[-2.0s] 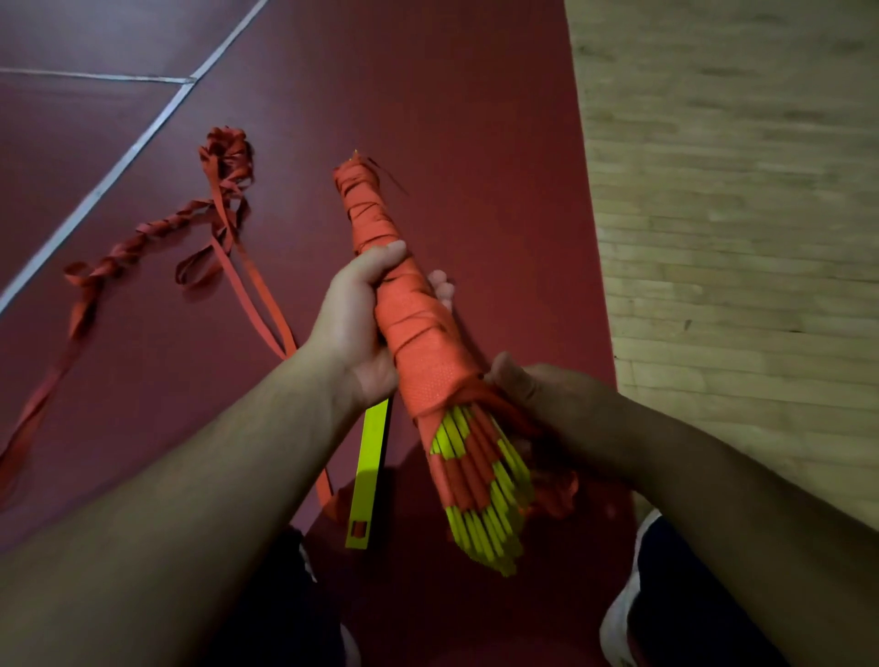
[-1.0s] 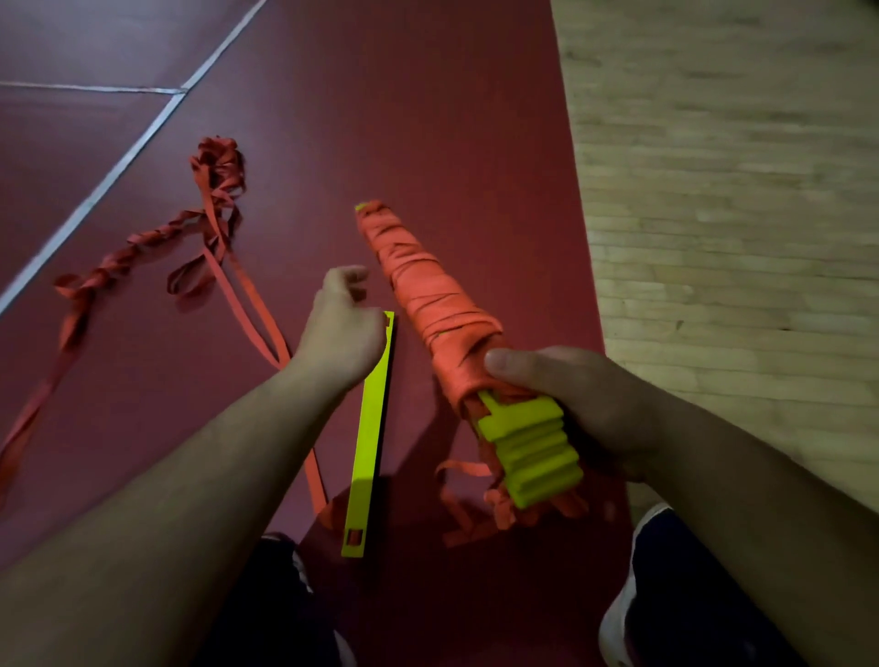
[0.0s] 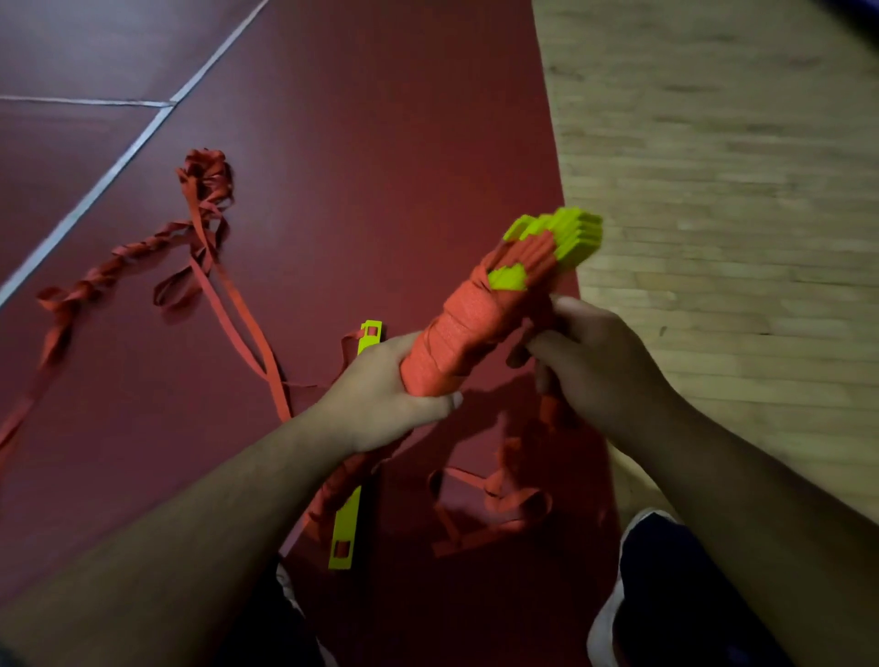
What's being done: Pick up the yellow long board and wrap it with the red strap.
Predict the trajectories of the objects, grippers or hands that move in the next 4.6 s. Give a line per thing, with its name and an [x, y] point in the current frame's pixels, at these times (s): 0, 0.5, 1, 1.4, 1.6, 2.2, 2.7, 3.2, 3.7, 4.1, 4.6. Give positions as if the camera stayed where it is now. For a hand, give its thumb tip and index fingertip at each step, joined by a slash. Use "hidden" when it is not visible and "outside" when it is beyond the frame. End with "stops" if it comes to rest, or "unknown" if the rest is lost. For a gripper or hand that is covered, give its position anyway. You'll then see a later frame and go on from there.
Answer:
yellow slat bundle wrapped in red strap: [419, 385] [413, 354] [417, 362] [382, 354] [386, 354] [387, 341] [408, 335] [389, 330] [397, 349] [373, 315] [379, 324]
left hand: [458, 400]/[446, 376] [451, 320]/[432, 321] [464, 339]/[451, 337] [429, 297]/[420, 320] [422, 300]/[423, 322] [420, 331]/[399, 290] [458, 319]/[427, 301] [435, 312]/[418, 315] [414, 291]/[424, 303] [411, 289]/[419, 299] [429, 312]/[421, 298]
right hand: [526, 323]/[515, 348] [537, 303]/[537, 315] [530, 326]/[526, 334] [520, 323]/[515, 331] [519, 319]/[525, 332] [515, 338]/[518, 337] [510, 334]/[505, 315] [495, 353]/[501, 342] [490, 359]/[483, 346] [489, 363]/[484, 349] [485, 368]/[484, 357]

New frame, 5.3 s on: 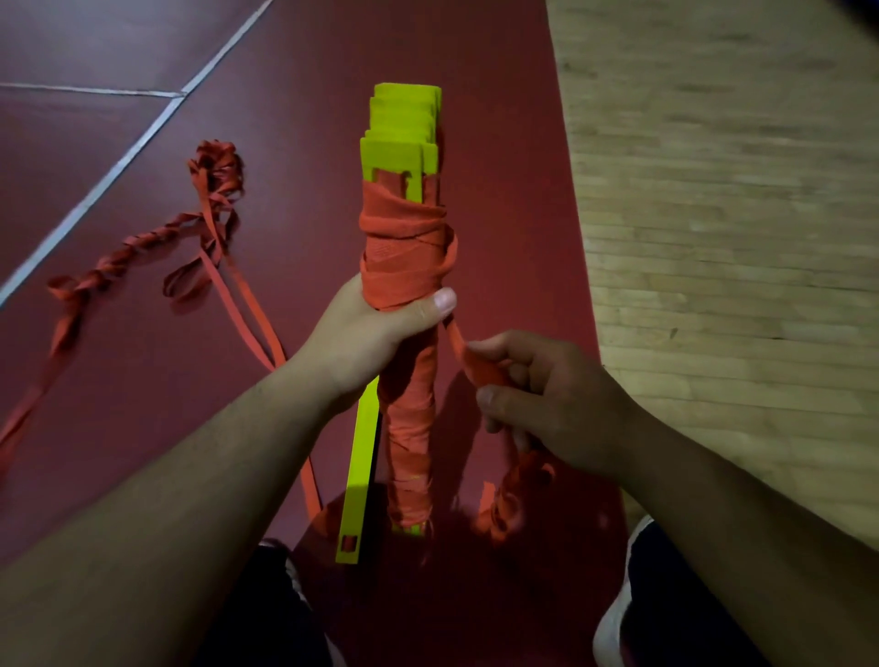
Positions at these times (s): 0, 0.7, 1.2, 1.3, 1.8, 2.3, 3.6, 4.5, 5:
yellow slat bundle wrapped in red strap: [407, 316] [411, 324] [404, 351] [392, 350] [383, 356] [387, 348] [393, 351] [431, 331] [392, 341]
left hand: [450, 302]/[441, 291] [433, 265]/[416, 253] [421, 273]/[425, 261] [387, 273]/[426, 259] [432, 293]/[416, 293] [429, 253]/[408, 280] [426, 273]/[434, 288] [424, 265]/[423, 261] [407, 254]/[397, 261]
right hand: [477, 390]/[463, 352] [420, 413]/[464, 353] [424, 446]/[440, 372] [419, 467]/[422, 380] [448, 387]/[454, 378] [437, 421]/[466, 425] [414, 437]/[455, 405] [427, 409]/[453, 394] [410, 427]/[441, 418]

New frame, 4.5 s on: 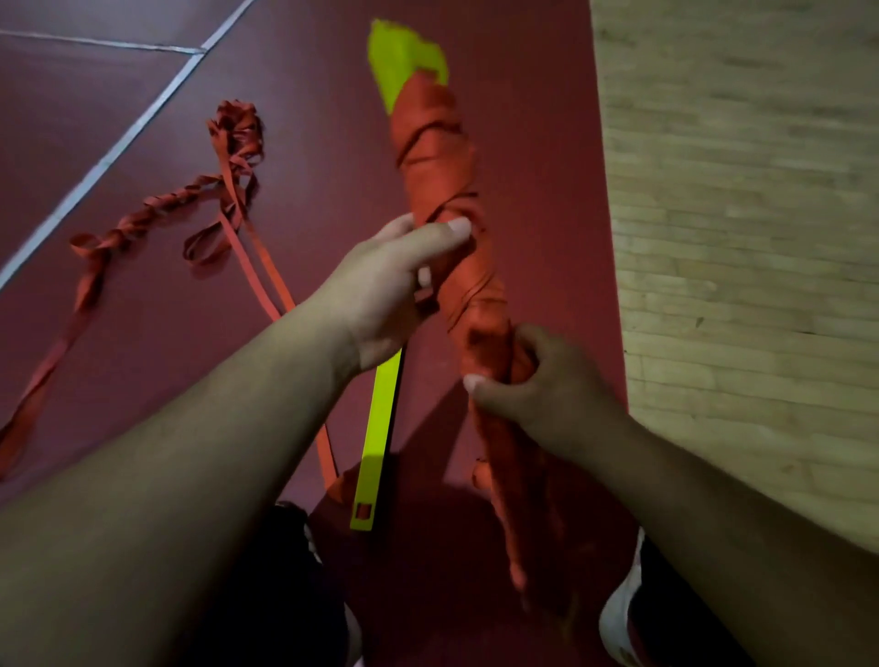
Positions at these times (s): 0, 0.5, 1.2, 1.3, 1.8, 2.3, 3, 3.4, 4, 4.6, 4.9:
yellow slat bundle wrapped in red strap: [471, 303] [431, 311] [434, 299] [448, 299] [428, 330] [413, 329] [440, 330] [399, 331] [404, 289] [421, 289] [425, 293]
left hand: [470, 231]/[468, 227] [452, 219]/[441, 227] [463, 220]/[431, 220] [463, 246]/[447, 216] [460, 233]/[459, 254] [454, 234]/[449, 245] [455, 215]/[472, 242] [432, 207]/[447, 249] [415, 212]/[409, 221] [434, 232]/[401, 225] [453, 228]/[434, 241]
right hand: [462, 383]/[489, 369] [448, 399]/[476, 393] [435, 414]/[475, 383] [446, 411]/[470, 379] [441, 425]/[469, 391] [444, 381]/[467, 417] [445, 408]/[451, 378] [474, 395]/[504, 402] [450, 402]/[492, 418] [459, 383]/[516, 409] [453, 384]/[482, 393]

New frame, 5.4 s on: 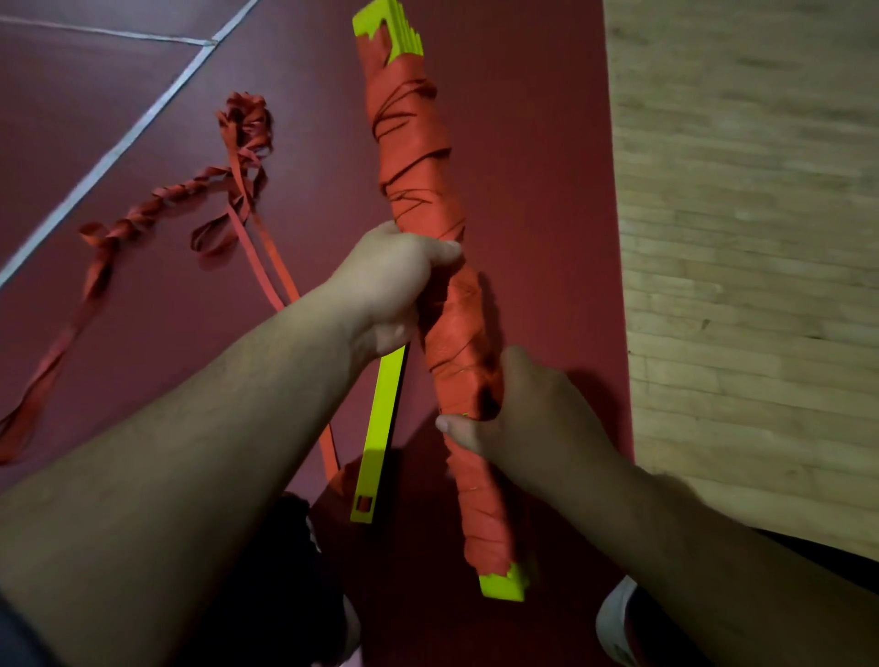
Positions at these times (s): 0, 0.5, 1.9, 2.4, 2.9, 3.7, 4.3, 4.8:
yellow slat bundle wrapped in red strap: [446, 296] [442, 311] [427, 297] [435, 303] [406, 252] [425, 267] [415, 269] [426, 292]
left hand: [461, 256]/[457, 243] [440, 173]/[490, 201] [430, 235]/[428, 235] [419, 191]/[460, 212] [421, 215]/[421, 217] [455, 224]/[446, 235] [430, 229]/[435, 238] [413, 210]/[448, 253]
right hand: [435, 418]/[501, 382] [446, 422]/[454, 363] [419, 435]/[491, 384] [452, 421]/[457, 381] [429, 414]/[482, 388] [464, 379]/[509, 379] [430, 429]/[489, 376] [455, 401]/[498, 386]

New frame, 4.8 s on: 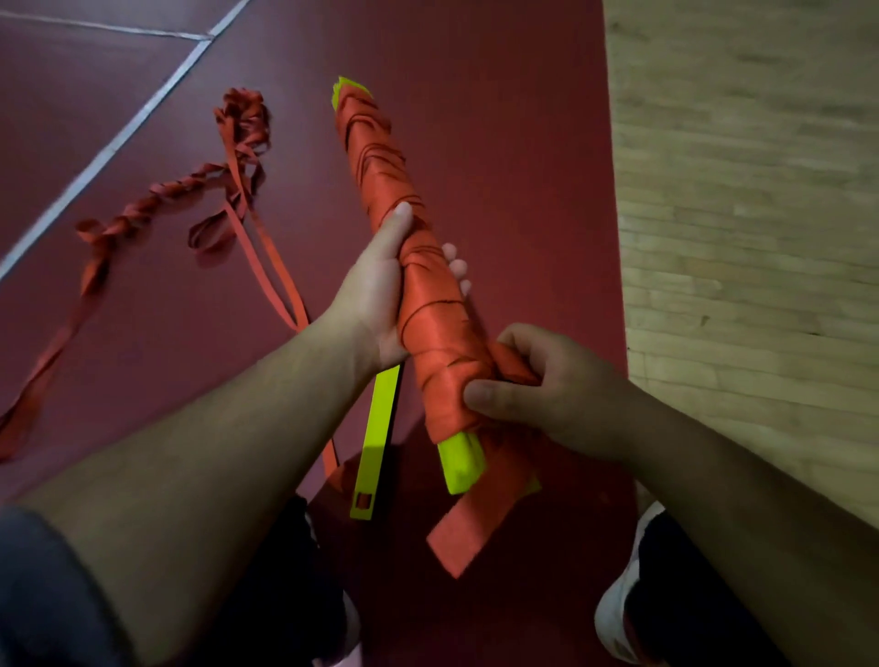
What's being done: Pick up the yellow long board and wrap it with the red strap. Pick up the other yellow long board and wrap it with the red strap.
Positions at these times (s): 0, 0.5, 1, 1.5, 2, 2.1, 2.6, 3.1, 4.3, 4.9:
yellow slat bundle wrapped in red strap: [426, 289] [421, 271] [393, 254] [386, 256] [384, 257] [384, 257] [396, 270] [405, 255] [566, 366] [553, 377]
left hand: [412, 206]/[448, 249] [452, 234]/[433, 247] [444, 248]/[413, 261] [422, 231]/[411, 244] [429, 238]/[421, 256] [429, 232]/[413, 254] [425, 239]/[439, 256] [432, 230]/[439, 248] [481, 358]/[473, 344] [472, 393]/[463, 387]
right hand: [455, 398]/[498, 383] [439, 433]/[484, 410] [494, 400]/[497, 369] [476, 384]/[492, 336] [439, 443]/[467, 354] [438, 436]/[475, 350] [441, 382]/[486, 288] [476, 348]/[507, 318] [571, 409]/[596, 417] [545, 450]/[576, 450]

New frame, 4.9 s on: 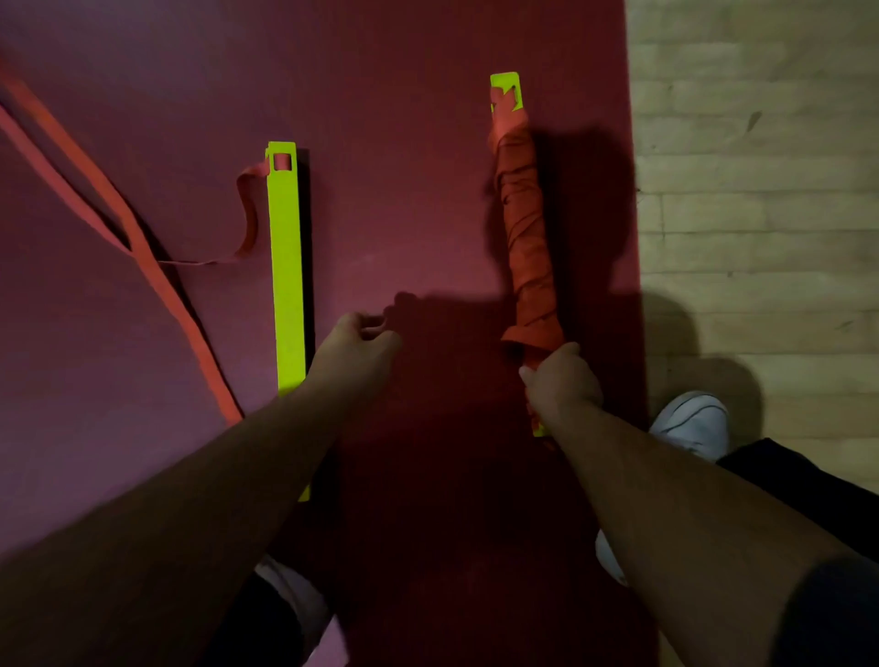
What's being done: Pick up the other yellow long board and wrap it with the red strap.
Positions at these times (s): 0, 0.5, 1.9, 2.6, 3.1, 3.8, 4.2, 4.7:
yellow slat bundle wrapped in red strap: [529, 254] [527, 256] [531, 277] stops
stack of long yellow slats: [288, 316] [288, 316] [318, 304] [364, 25] [636, 45] [471, 119] outside outside
long tangled red strap: [55, 151] [55, 151] [55, 151] outside outside outside outside outside
left hand: [399, 329]/[388, 317] [345, 358]/[334, 345] [357, 380]/[331, 373] [424, 327]/[335, 259] [136, 393]/[108, 329] outside [186, 140]/[240, 189] unknown
right hand: [525, 367]/[566, 358] [523, 372]/[550, 359] [431, 362]/[437, 370] unknown

